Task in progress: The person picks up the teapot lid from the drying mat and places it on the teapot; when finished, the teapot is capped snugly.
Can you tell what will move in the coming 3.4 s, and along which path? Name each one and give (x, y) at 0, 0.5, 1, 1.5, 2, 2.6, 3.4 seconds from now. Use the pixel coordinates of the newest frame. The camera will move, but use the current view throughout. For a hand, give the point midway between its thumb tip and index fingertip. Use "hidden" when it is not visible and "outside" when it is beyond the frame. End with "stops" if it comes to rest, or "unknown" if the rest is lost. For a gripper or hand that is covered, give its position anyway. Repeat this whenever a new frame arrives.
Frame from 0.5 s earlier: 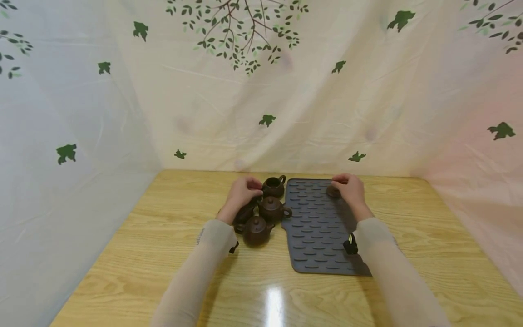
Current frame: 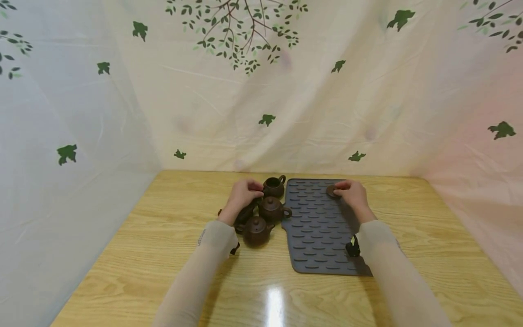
small brown clay teapot lid: (332, 191) (331, 191) (327, 189) (320, 186) (304, 180) (281, 177) (271, 181)
right hand: (336, 188) (336, 189) (332, 187) (324, 184) (308, 178) (285, 175) (274, 178)

